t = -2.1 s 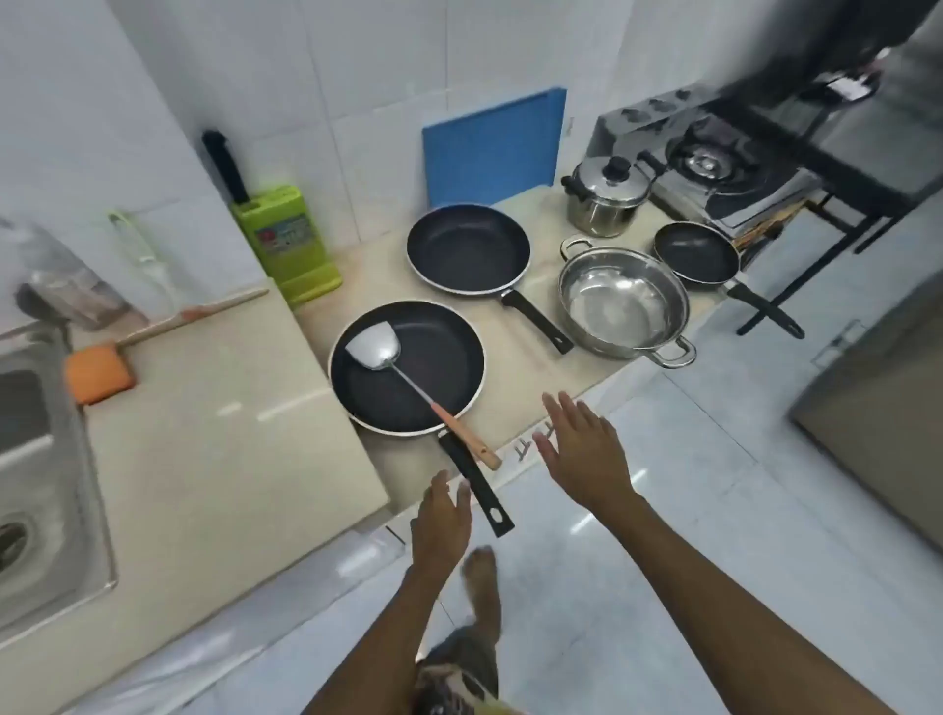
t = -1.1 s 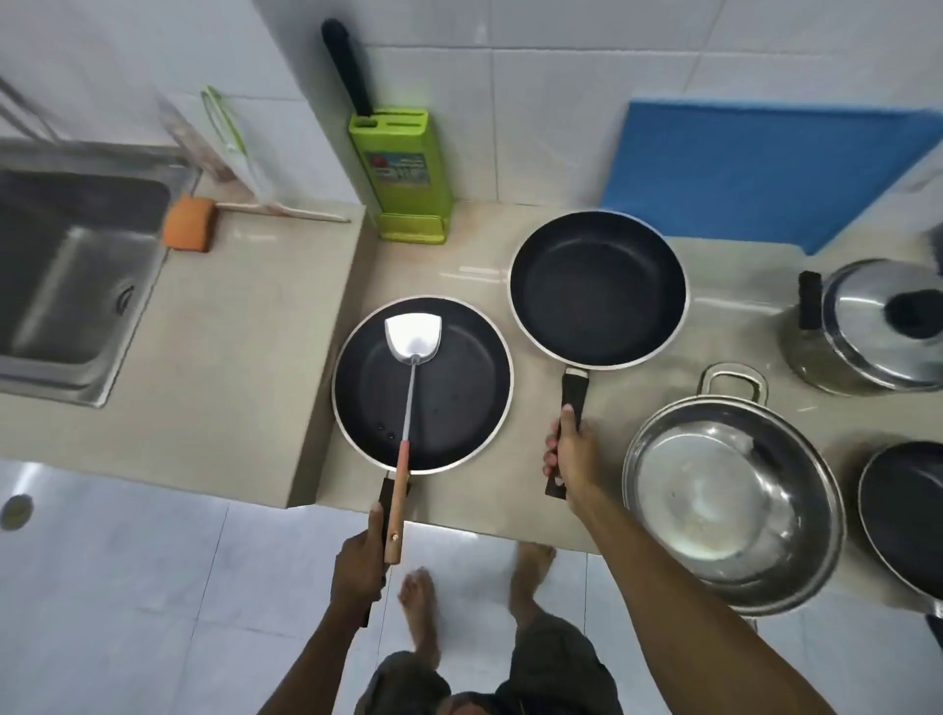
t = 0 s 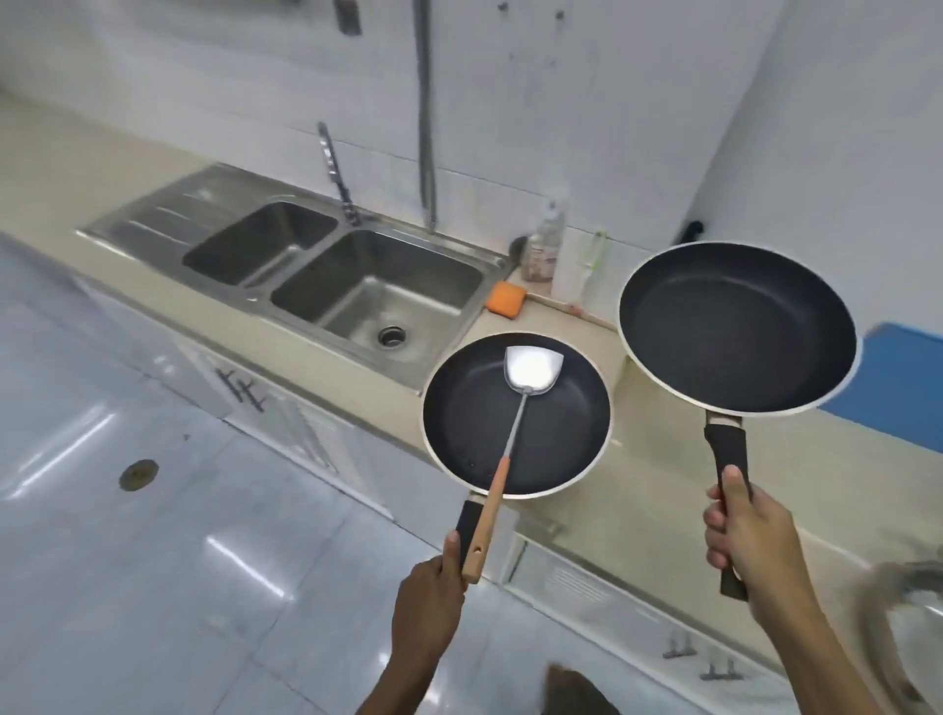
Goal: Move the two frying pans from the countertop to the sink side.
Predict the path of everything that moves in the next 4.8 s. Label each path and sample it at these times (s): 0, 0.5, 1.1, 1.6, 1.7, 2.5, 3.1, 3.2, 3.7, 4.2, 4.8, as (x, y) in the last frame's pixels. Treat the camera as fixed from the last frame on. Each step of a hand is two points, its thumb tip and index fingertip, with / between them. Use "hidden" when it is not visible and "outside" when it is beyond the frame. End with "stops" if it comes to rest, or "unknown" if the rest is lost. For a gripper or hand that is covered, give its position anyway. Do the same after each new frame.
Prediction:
large black frying pan: (517, 416) (152, 325) outside outside outside outside (2, 96) (3, 95) (1, 89) (3, 85) outside
large black frying pan: (738, 329) (351, 269) (143, 207) (93, 165) (92, 159) (110, 144) (99, 148) (100, 147) (112, 144) stops
metal spatula with wooden handle: (508, 448) (157, 356) outside outside outside outside outside outside outside outside outside
left hand: (451, 528)/(465, 593) (120, 444)/(170, 483) outside outside outside outside outside outside outside outside outside
right hand: (728, 469)/(706, 499) (360, 353)/(348, 366) (153, 254)/(145, 262) (67, 198)/(58, 203) (62, 193)/(55, 196) (38, 163)/(43, 163) (26, 166)/(31, 168) (29, 166)/(30, 167) (43, 160)/(49, 164) (43, 158)/(48, 163) (41, 157)/(41, 166)

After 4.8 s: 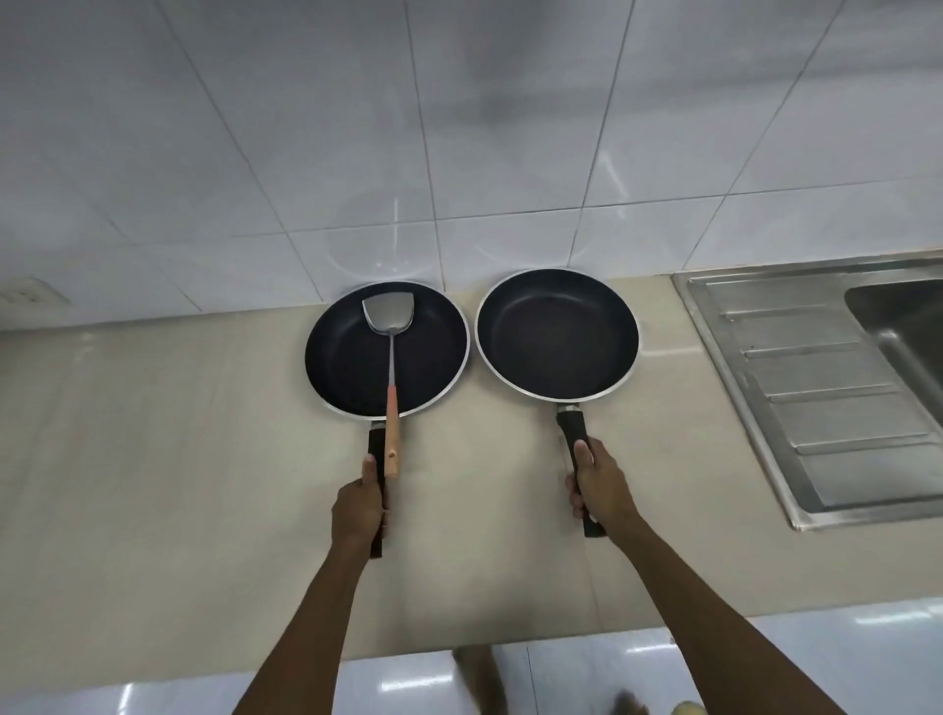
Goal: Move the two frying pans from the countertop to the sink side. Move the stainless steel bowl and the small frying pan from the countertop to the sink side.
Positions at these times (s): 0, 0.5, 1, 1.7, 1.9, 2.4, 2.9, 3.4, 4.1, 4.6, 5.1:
left hand: (367, 457)/(389, 506) (484, 636)/(481, 663) outside outside outside outside outside outside outside outside outside
right hand: (582, 442)/(572, 458) (644, 601)/(647, 621) outside outside outside outside outside outside outside outside outside

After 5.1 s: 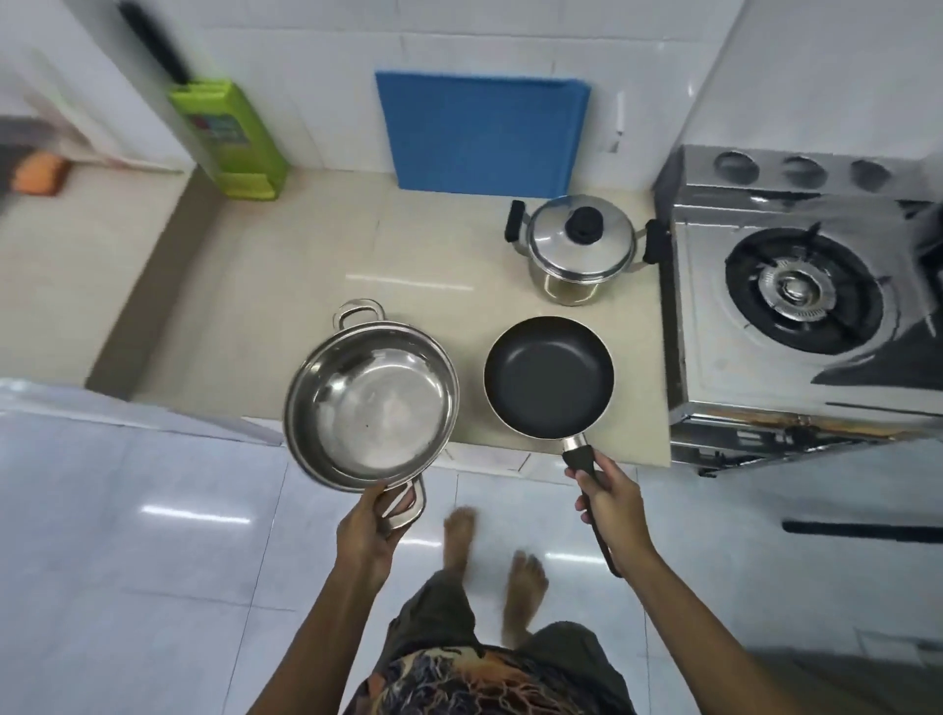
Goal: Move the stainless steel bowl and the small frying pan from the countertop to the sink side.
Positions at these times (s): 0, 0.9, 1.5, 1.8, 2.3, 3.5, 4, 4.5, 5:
two-handled stainless steel bowl: (371, 407) outside outside outside outside outside outside outside outside
small black frying pan: (548, 377) outside outside outside outside outside outside outside outside
left hand: (392, 485)/(399, 482) outside outside outside outside outside outside outside outside
right hand: (582, 476)/(580, 449) (22, 378)/outside outside outside outside outside outside outside outside

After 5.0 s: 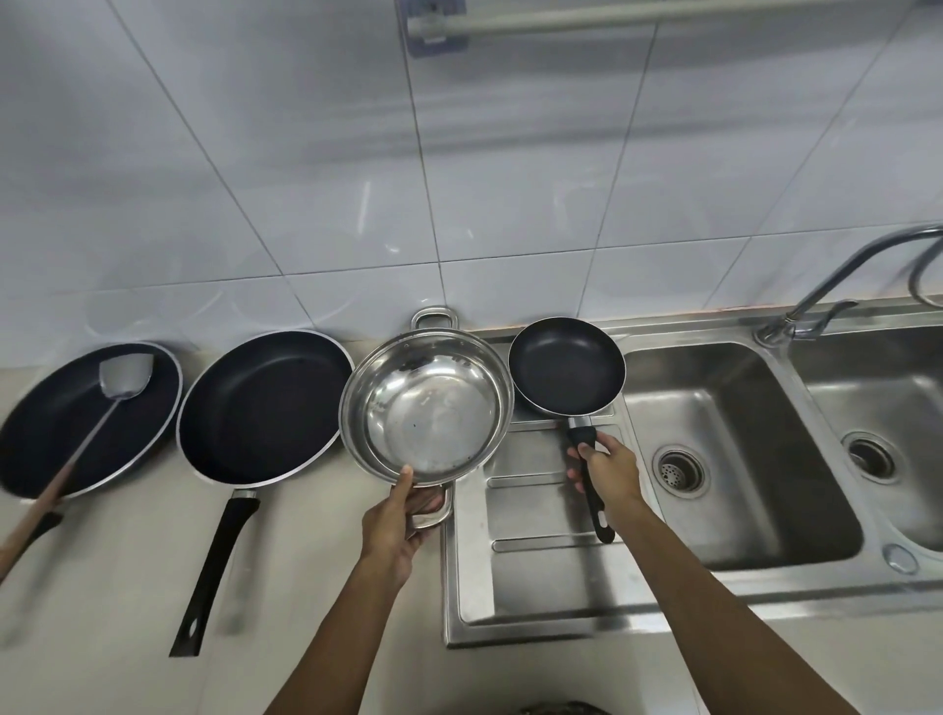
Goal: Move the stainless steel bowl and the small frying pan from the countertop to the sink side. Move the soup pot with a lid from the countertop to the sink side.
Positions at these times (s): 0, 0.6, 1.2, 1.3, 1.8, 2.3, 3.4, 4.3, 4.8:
left hand: (416, 469)/(434, 487) (425, 510)/(446, 523) outside/(645, 703) outside outside outside outside outside outside
right hand: (583, 451)/(583, 435) (594, 516)/(594, 511) outside/(743, 710) outside outside outside outside outside outside

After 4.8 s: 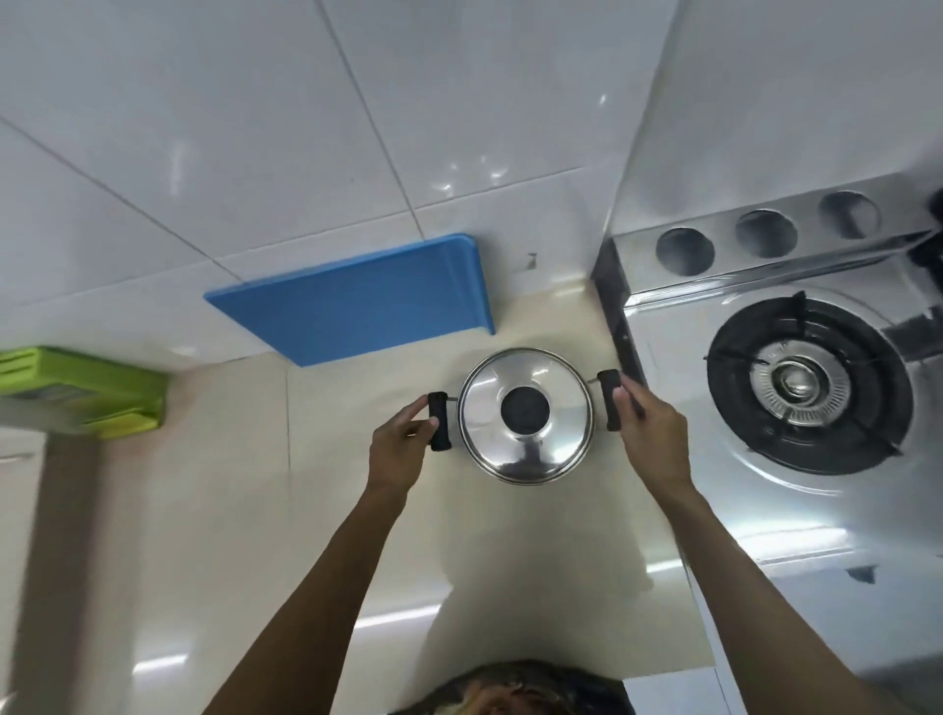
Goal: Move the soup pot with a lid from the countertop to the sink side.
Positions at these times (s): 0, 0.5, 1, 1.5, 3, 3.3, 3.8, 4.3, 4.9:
steel soup pot with lid: (525, 414) (525, 412) (413, 476) outside outside outside outside outside outside
left hand: (435, 421)/(427, 400) (436, 421)/(428, 399) (267, 538)/(262, 501) outside outside outside outside outside outside
right hand: (620, 392)/(618, 377) (619, 383)/(620, 366) (503, 426)/(497, 397) outside outside outside outside outside outside

